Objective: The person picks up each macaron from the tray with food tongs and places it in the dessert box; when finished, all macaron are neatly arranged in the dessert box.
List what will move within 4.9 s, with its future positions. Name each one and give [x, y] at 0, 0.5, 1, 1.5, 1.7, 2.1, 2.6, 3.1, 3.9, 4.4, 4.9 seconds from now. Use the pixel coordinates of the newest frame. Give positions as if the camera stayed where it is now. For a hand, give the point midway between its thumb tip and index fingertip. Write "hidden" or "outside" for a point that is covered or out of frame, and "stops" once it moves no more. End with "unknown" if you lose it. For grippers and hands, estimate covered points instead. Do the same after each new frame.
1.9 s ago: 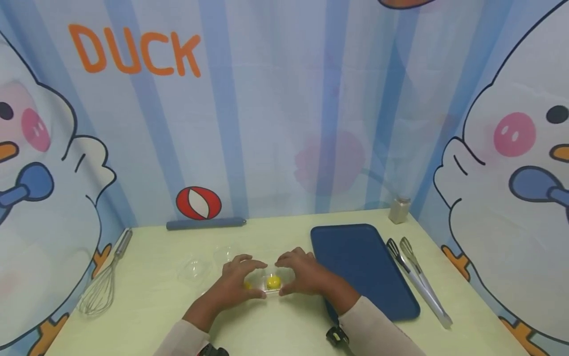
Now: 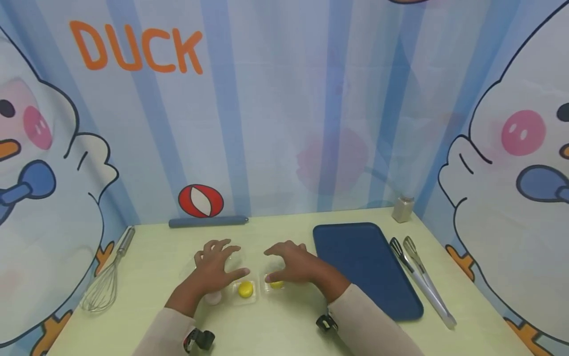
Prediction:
clear plastic dome lid: [230, 254] [230, 254] [230, 254] [230, 254] [230, 254] [230, 254] [234, 252] [240, 247] [246, 246] [249, 246] [252, 251]
left hand: [247, 253] [240, 245] [235, 246] [233, 247] [232, 247] [233, 246] [235, 245] [242, 243] [242, 242] [243, 240] [248, 244]
right hand: [266, 260] [257, 246] [251, 242] [250, 244] [249, 244] [245, 247] [247, 244] [252, 239] [254, 239] [256, 238] [260, 241]

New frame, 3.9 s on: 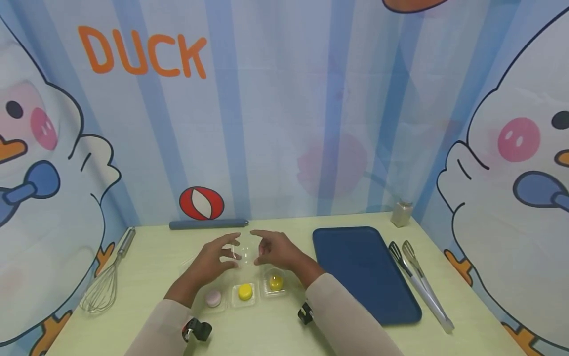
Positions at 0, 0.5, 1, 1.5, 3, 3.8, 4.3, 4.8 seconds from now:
clear plastic dome lid: [246, 248] [249, 248] [253, 253] [254, 255] [254, 260] [248, 275] [244, 283] [244, 287]
left hand: [243, 244] [244, 242] [248, 246] [250, 247] [253, 253] [247, 268] [241, 275] [241, 280]
right hand: [254, 242] [256, 240] [260, 243] [263, 247] [263, 252] [255, 267] [250, 273] [251, 277]

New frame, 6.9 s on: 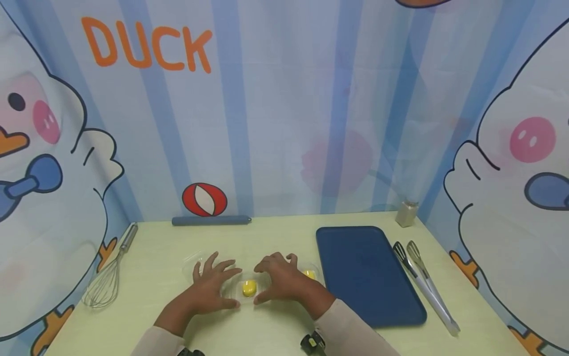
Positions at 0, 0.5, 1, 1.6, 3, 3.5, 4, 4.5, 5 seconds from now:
clear plastic dome lid: [196, 266] [196, 266] [196, 266] [196, 266] [198, 267] [203, 266] [212, 258] [215, 261] [215, 265]
left hand: [244, 278] [242, 273] [218, 255] [201, 257] [204, 260] [207, 256] [213, 254] stops
right hand: [256, 278] [256, 275] [251, 272] [243, 256] [221, 258] [224, 257] [223, 249] [225, 251] [227, 253]

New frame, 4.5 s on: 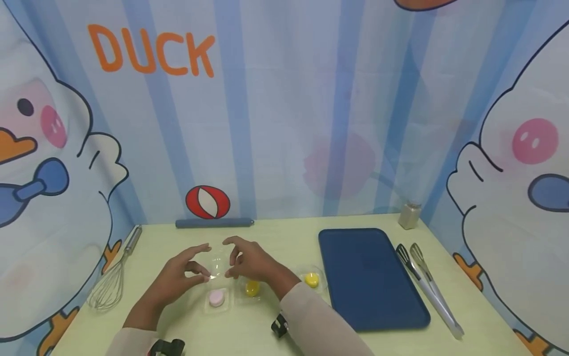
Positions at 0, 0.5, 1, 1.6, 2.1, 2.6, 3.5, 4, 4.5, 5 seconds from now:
clear plastic dome lid: [218, 263] [218, 267] [217, 267] [213, 263] [211, 262] [213, 266] [215, 281] [217, 291] stops
left hand: [216, 255] [216, 257] [212, 252] [213, 252] [214, 254] [215, 258] [218, 273] [218, 280] [218, 282] [218, 286]
right hand: [228, 253] [230, 255] [226, 250] [224, 249] [224, 254] [223, 259] [225, 273] [228, 279] [227, 281] [227, 285]

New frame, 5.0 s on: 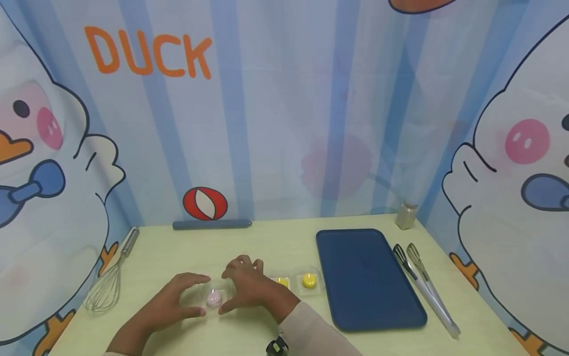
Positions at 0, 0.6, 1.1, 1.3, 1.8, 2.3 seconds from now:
right hand: [225, 286] [225, 287] [227, 285] [228, 283] [228, 282] [237, 275]

